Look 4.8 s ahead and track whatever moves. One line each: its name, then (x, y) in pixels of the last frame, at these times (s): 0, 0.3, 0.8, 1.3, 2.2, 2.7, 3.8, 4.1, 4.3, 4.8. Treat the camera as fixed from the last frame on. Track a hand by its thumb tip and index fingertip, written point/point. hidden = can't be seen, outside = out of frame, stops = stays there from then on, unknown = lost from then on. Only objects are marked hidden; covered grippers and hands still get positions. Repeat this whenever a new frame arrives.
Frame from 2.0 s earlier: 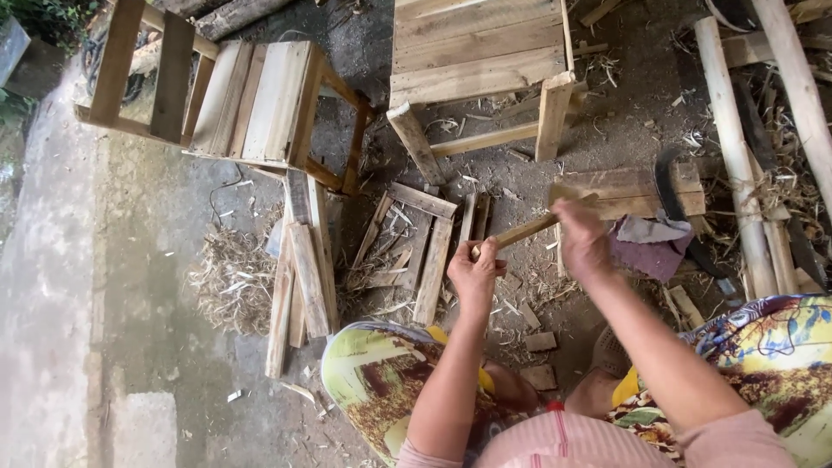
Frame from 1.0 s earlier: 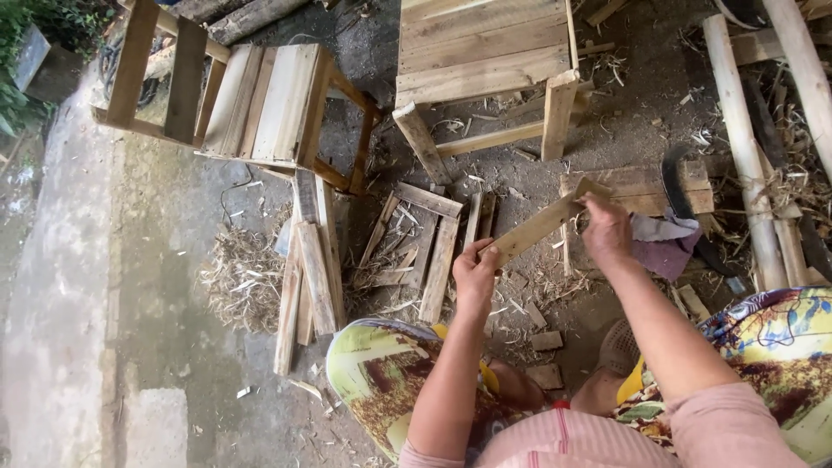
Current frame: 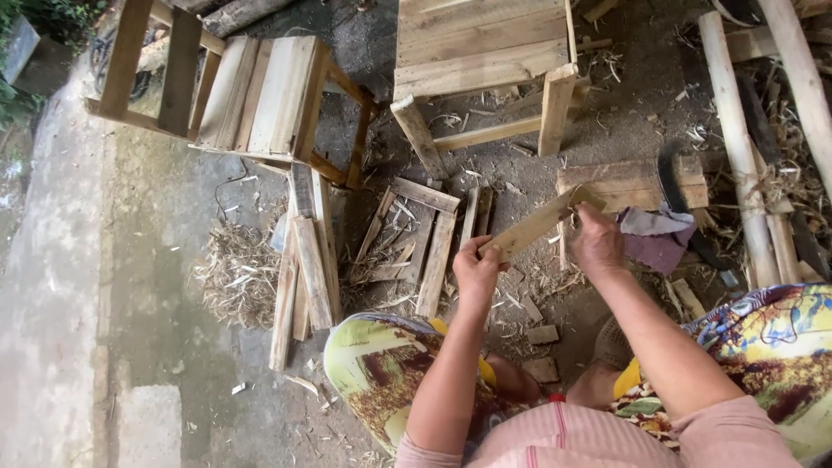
long light wooden slat: (533, 226) (531, 224) (539, 217) (564, 208) (517, 240) (509, 270) (510, 261) (491, 240) (497, 250) (497, 249)
piece of reddish sandpaper: (585, 199) (547, 210) (606, 187) (572, 205) (528, 229) (563, 218) (505, 222) (564, 209) (505, 222) (507, 218)
left hand: (495, 245)/(491, 237) (491, 246)/(487, 241) (488, 247)/(482, 235) (502, 253)/(498, 243) (527, 229)/(507, 206) (493, 234)/(462, 197) (534, 254)/(526, 259) (512, 244)/(505, 244) (524, 248)/(512, 242) (524, 252)/(511, 249)
right hand: (581, 220)/(573, 205) (551, 235)/(534, 222) (629, 196)/(635, 194) (593, 210)/(586, 192) (543, 246)/(528, 245) (579, 228)/(568, 217) (530, 246)/(505, 243) (594, 235)/(573, 223) (536, 246)/(510, 241) (536, 243)/(511, 235)

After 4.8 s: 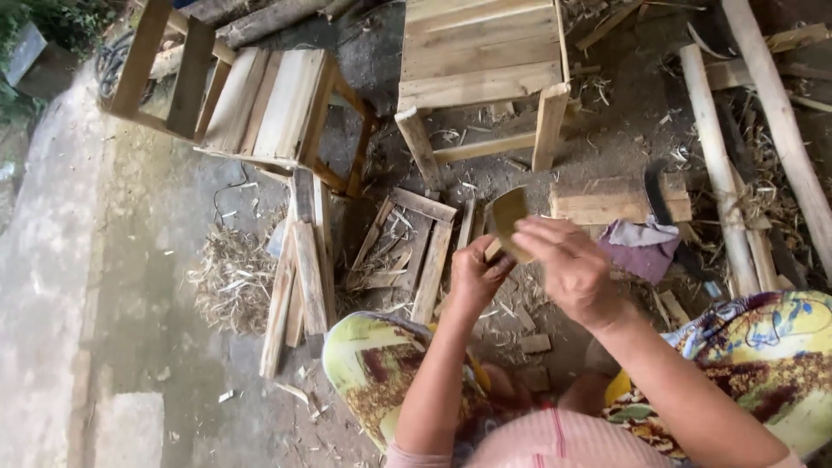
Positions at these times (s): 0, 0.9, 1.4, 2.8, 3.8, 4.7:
long light wooden slat: (495, 251) (438, 266) (284, 287) (314, 264) (313, 280) (313, 280)
piece of reddish sandpaper: (508, 217) (577, 229) (604, 234) (555, 274) (530, 280) (530, 266)
left hand: (522, 253)/(510, 251) (360, 237)/(381, 253) (239, 336)/(251, 332) (320, 297)/(329, 299) (416, 289)/(397, 277) (425, 302)/(439, 298)
right hand: (535, 242)/(512, 233) (552, 280)/(529, 279) (636, 258)/(625, 239) (572, 284)/(560, 281) (554, 289)/(539, 283) (558, 280)/(540, 273)

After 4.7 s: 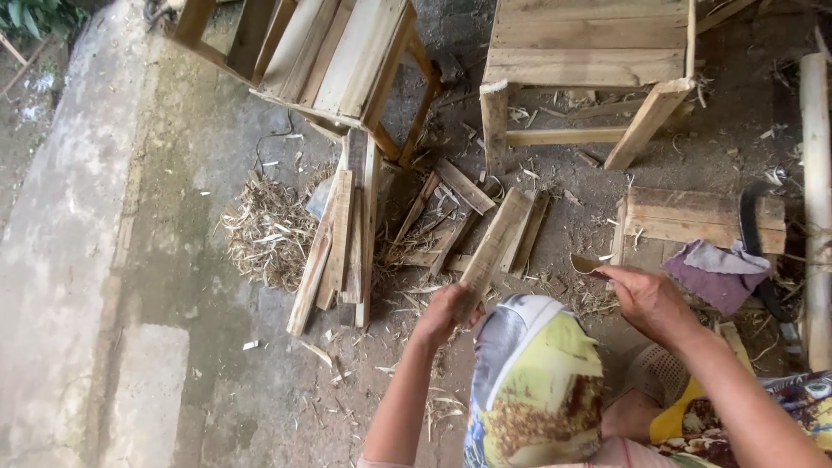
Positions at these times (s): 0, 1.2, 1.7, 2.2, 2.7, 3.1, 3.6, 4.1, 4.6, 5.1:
piece of reddish sandpaper: (588, 265) (661, 27) (643, 24) (555, 108) (578, 83) (686, 44) (654, 93) (636, 177) (676, 230) (642, 179)
wide pale wooden slat: (493, 251) (642, 49) (590, 88) (589, 100) (587, 108) (590, 104) (668, 90) (637, 191) (664, 196) (661, 197)
left hand: (470, 287)/(483, 284) (559, 105)/(603, 113) (574, 141)/(546, 118) (567, 171)/(534, 153) (567, 171)/(536, 150) (566, 167)/(540, 147) (626, 186)/(592, 151) (636, 175)/(640, 160) (636, 186)/(631, 178) (639, 202)/(630, 190)
right hand: (616, 284)/(597, 274) (709, 36)/(690, 19) (658, 44)/(650, 30) (569, 124)/(549, 126) (595, 96)/(572, 105) (708, 58)/(698, 47) (688, 90)/(677, 77) (652, 202)/(634, 208) (690, 239)/(681, 223) (653, 208)/(638, 191)

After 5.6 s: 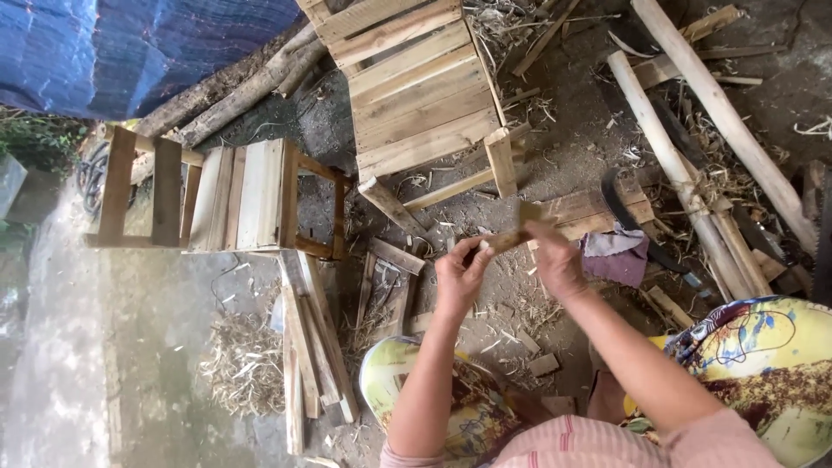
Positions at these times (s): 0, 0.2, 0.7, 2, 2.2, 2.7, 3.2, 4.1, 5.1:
piece of reddish sandpaper: (529, 216) (561, 229) (512, 226) (572, 262) (569, 263) (547, 279) (551, 272) (515, 240) (505, 238)
wide pale wooden slat: (512, 239) (515, 232) (495, 239) (493, 245) (491, 248) (496, 256) (501, 269) stops
low wooden stool: (593, 225) (593, 225) (593, 225) (593, 225) (589, 231) (577, 247) (567, 252) stops
left hand: (493, 249)/(489, 241) (487, 244)/(483, 237) (479, 243)/(474, 227) (452, 256)/(451, 246) (452, 258)/(450, 249) (465, 258)/(463, 247) (463, 268)/(464, 257) (465, 255)/(469, 252) (465, 270)/(472, 259)
right hand: (540, 240)/(523, 225) (565, 252)/(560, 242) (525, 251)/(508, 236) (579, 278)/(586, 281) (576, 277)/(582, 283) (554, 293)/(562, 296) (555, 283)/(559, 266) (533, 265)/(514, 248) (531, 260)/(510, 244)

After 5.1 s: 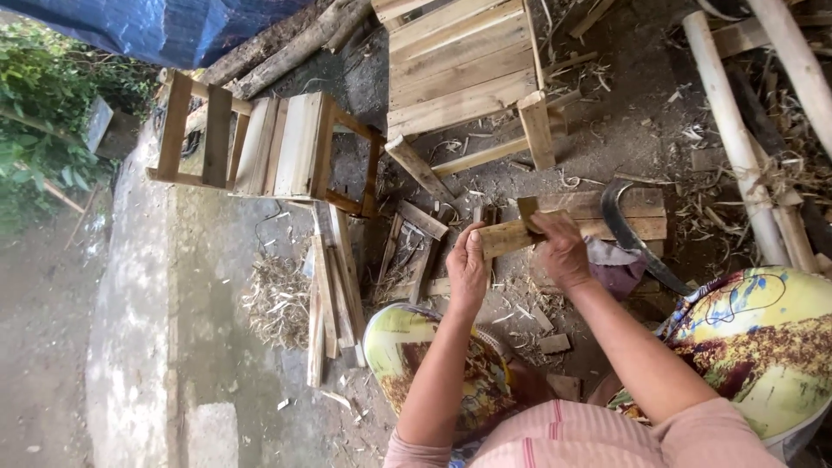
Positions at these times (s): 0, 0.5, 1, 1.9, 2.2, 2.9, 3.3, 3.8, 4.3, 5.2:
piece of reddish sandpaper: (528, 212) (566, 213) (508, 235) (497, 237) (549, 223) (500, 232) (538, 216) (520, 226) (536, 214) (537, 209)
left hand: (478, 233)/(487, 224) (480, 230)/(493, 221) (469, 228)/(482, 219) (468, 225)/(481, 219) (462, 227)/(475, 221) (475, 225)/(484, 221) (471, 224)/(480, 219) (496, 243)/(482, 227) (494, 250)/(481, 231) (496, 266)/(497, 238)
right hand: (552, 237)/(532, 219) (565, 235)/(561, 219) (528, 261)/(507, 248) (523, 263)/(502, 251) (561, 248)/(550, 234) (521, 257)/(499, 243) (553, 241)/(540, 226) (535, 249)/(514, 235) (550, 240)/(533, 225) (556, 233)/(533, 219)

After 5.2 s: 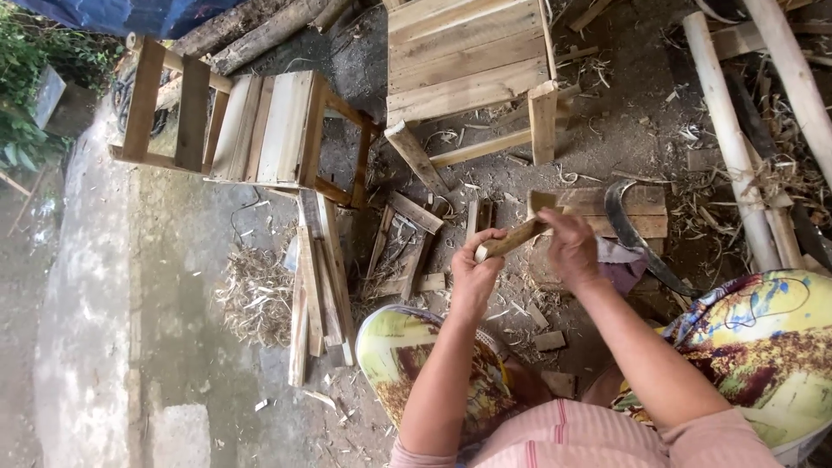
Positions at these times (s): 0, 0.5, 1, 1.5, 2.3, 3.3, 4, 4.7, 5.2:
piece of reddish sandpaper: (542, 204) (582, 200) (502, 217) (524, 213) (503, 223) (491, 234) (565, 222) (550, 218) (509, 223)
wide pale wooden slat: (514, 238) (520, 234) (525, 225) (519, 235) (524, 229) (523, 233) (518, 238) (515, 233) (520, 230)
left hand: (504, 263)/(506, 235) (505, 262)/(505, 236) (475, 226)/(493, 227) (478, 232)/(483, 227) (473, 218)/(472, 219) (460, 230)/(460, 221) (473, 229)/(482, 217) (483, 226)/(488, 215) (506, 263)/(498, 234)
right hand: (560, 229)/(538, 215) (581, 226)/(576, 217) (527, 241)/(505, 231) (546, 238)/(522, 226) (517, 250)/(494, 236) (506, 263)/(480, 246) (572, 249)/(556, 228) (568, 242)/(548, 218) (539, 244)/(508, 228)

